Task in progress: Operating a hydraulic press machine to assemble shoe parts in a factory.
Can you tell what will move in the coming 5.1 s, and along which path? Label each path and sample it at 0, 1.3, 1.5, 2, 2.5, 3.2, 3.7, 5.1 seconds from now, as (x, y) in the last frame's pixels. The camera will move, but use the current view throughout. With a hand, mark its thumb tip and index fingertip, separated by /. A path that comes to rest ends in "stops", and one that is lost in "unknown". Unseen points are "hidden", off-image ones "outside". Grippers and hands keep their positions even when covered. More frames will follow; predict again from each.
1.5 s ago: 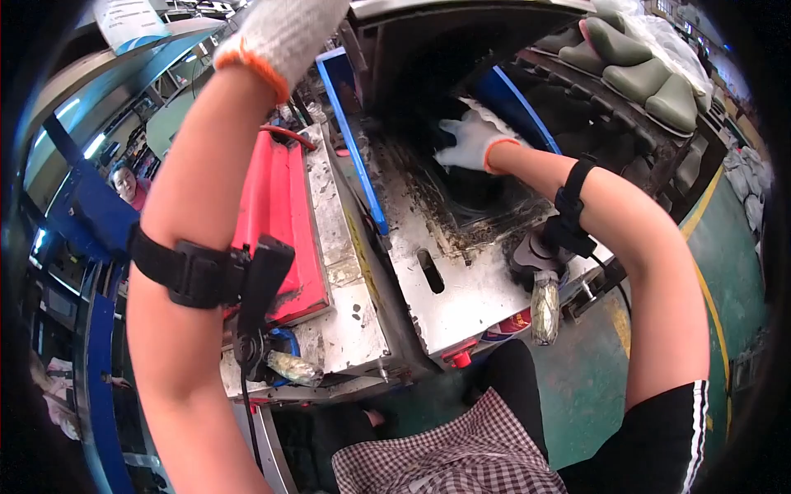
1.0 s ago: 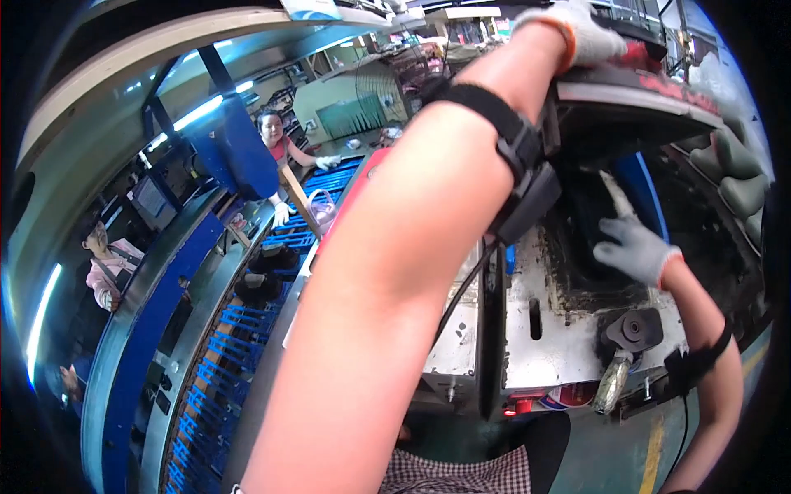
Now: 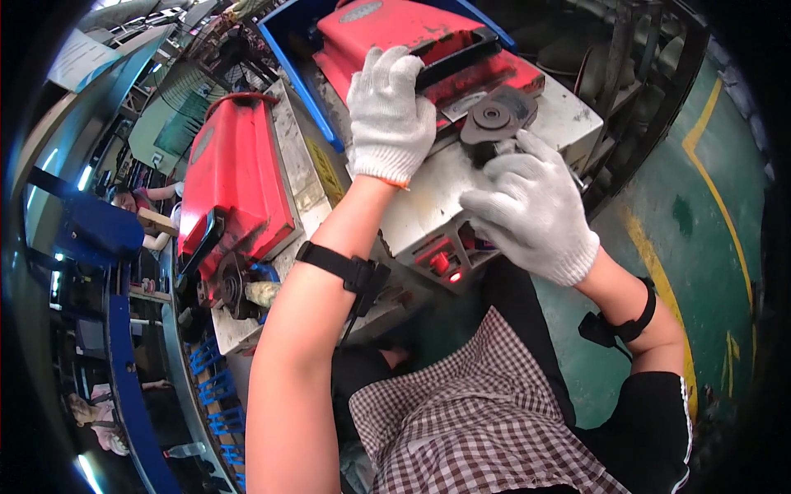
red press lid with black handle: (414, 52) (392, 48) stops
cam lock lever with tape-wrapped handle: (501, 142) (546, 119) (546, 119) (546, 119) (546, 119) (546, 119) (546, 119) hidden
left hand: (412, 93)/(417, 62) (201, 234)/(200, 236) (225, 220)/(217, 229) (238, 209)/(225, 218) (239, 209)/(224, 223) (240, 209)/(223, 220) (241, 207)/(223, 216) (94, 401)/(95, 402)
right hand: (485, 219)/(477, 204) (417, 68)/(431, 67) (422, 62)/(428, 66) (432, 50)/(445, 52) (445, 43)/(456, 40) (447, 40)/(460, 39) (448, 39)/(460, 37) (484, 25)/(480, 18)

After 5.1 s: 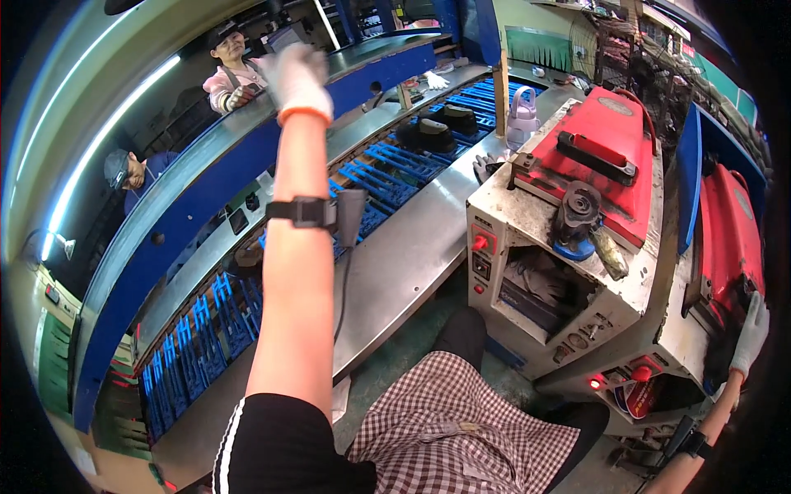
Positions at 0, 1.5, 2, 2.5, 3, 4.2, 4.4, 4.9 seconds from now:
left hand: (298, 47)/(294, 50) (449, 104)/(438, 87) (621, 200)/(623, 168) (626, 195)/(603, 179) (628, 195)/(604, 175) (630, 197)/(607, 175) (630, 195)/(606, 174) (633, 188)/(606, 174)

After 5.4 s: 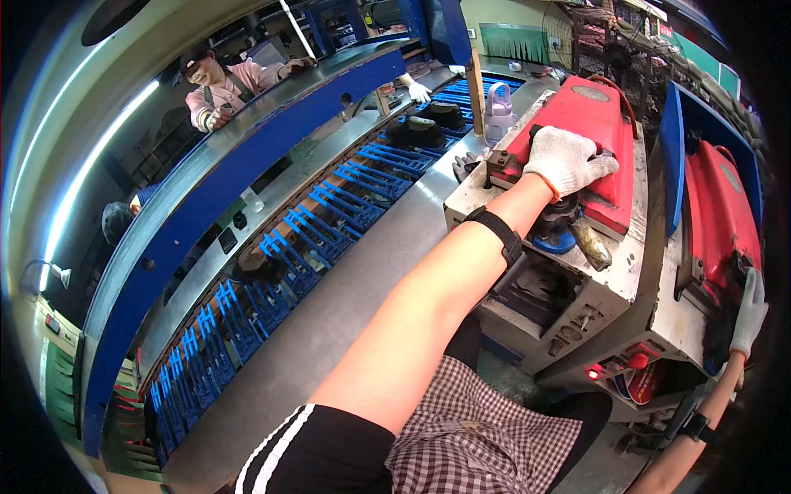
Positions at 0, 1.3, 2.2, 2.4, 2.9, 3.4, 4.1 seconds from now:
red press lid with black handle: (583, 138) (574, 132) (603, 75) (599, 65) (543, 50) stops
cam lock lever with tape-wrapped handle: (578, 230) (566, 228) (529, 216) stops
black shoe on green last: hidden hidden (584, 139) (580, 139) (515, 133) (360, 162) (480, 115)
left hand: (615, 170)/(586, 162) (595, 176)/(589, 161) (588, 37)/(594, 15) (561, 43)/(562, 7) (453, 142)/(488, 127) (375, 161)/(360, 165) (267, 239)/(240, 265)
right hand: (752, 279)/(755, 271) (576, 245)/(563, 226) (565, 167)/(575, 144) (548, 157)/(568, 127) (545, 109)/(535, 103) (572, 148)/(599, 110) (602, 183)/(600, 177)

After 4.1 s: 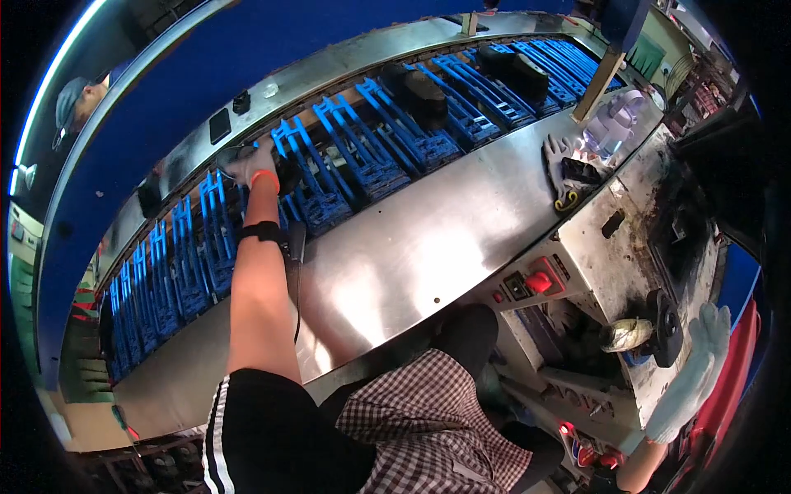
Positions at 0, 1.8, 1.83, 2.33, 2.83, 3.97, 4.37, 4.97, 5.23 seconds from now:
red press lid with black handle: (734, 370) (734, 370) (734, 370) (734, 370) (734, 370) (734, 370) (724, 407) hidden hidden
red press lid with black handle: (735, 154) (751, 183) (749, 184) (718, 232) (704, 254) (692, 230) stops
cam lock lever with tape-wrapped handle: (643, 331) (643, 331) (643, 331) (629, 310) (633, 324) (669, 350) stops
black shoe on green last: hidden hidden hidden hidden hidden hidden hidden (701, 413) (711, 433)
black shoe on green last: (257, 167) (718, 251) (718, 251) (718, 251) hidden hidden hidden hidden hidden
right hand: (709, 352)/(705, 323) (694, 271)/(702, 259) (695, 293)/(703, 279) (605, 347)/(587, 306) (628, 321)/(618, 318) outside outside/(656, 491) (691, 421)/(717, 396) unknown

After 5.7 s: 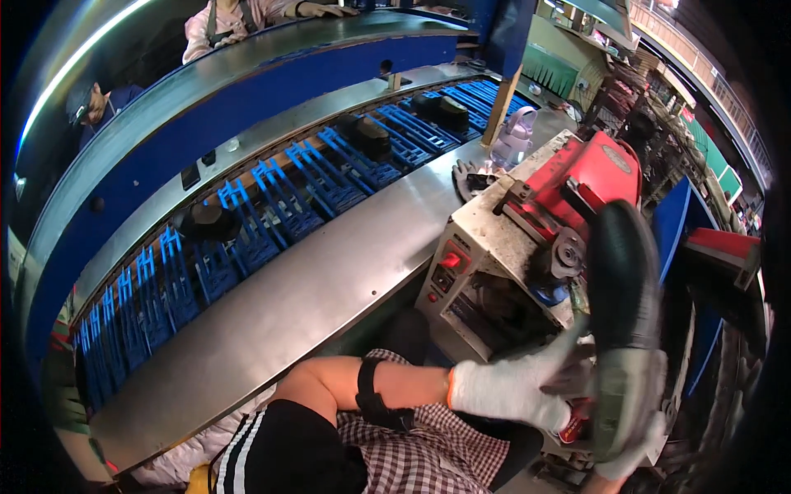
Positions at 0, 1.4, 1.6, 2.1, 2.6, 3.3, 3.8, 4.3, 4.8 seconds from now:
black shoe on green last: (623, 315) (341, 150) stops
black shoe on green last: (208, 220) (208, 220) (208, 220) (208, 220) (208, 220) (215, 218) (227, 232) (397, 267) (676, 386)
left hand: (568, 403)/(576, 311) (355, 255)/(341, 220) (354, 255)/(339, 221) (353, 252)/(339, 218) (332, 248)/(322, 220) (208, 196)/(203, 227) (217, 222)/(230, 219) (323, 300)/(372, 268) (651, 395)/(682, 306)
right hand: (644, 413)/(659, 370) (453, 382)/(451, 375) (446, 397)/(444, 397) (451, 407)/(447, 407) (452, 411)/(450, 409) (453, 416)/(448, 417) (452, 413)/(448, 409) (422, 390)/(445, 322) (675, 446)/(676, 411)

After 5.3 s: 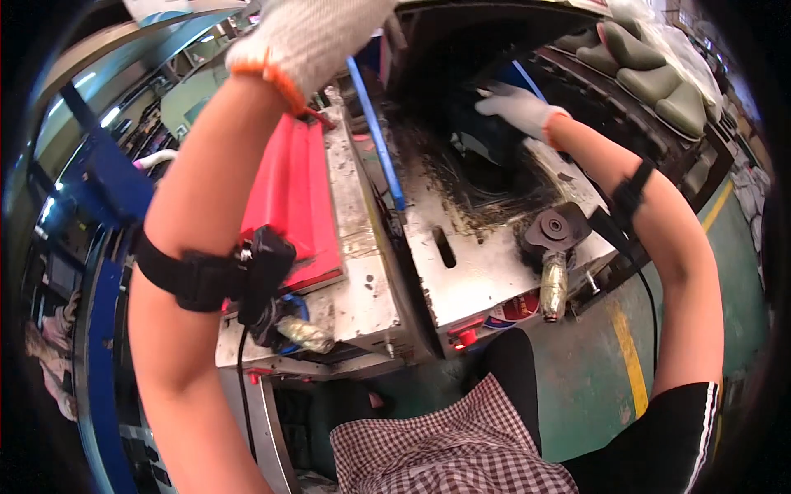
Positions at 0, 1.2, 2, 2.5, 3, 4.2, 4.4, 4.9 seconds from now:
red press lid with black handle: (482, 37) (495, 120) (460, 126) stops
cam lock lever with tape-wrapped handle: (555, 259) (556, 256) hidden hidden hidden hidden hidden (588, 247)
left hand: outside (525, 161)/(545, 127) (564, 277)/(552, 245) (317, 477)/(309, 453) (269, 258)/(256, 247) (274, 245)/(274, 232) (275, 244)/(274, 232) (278, 243)/(263, 234)
right hand: (478, 111)/(479, 99) (523, 318)/(523, 293) (549, 176)/(540, 156) (560, 170)/(550, 147) (567, 165)/(553, 144) (568, 166)/(556, 143) (565, 169)/(554, 145) (555, 172)/(547, 151)

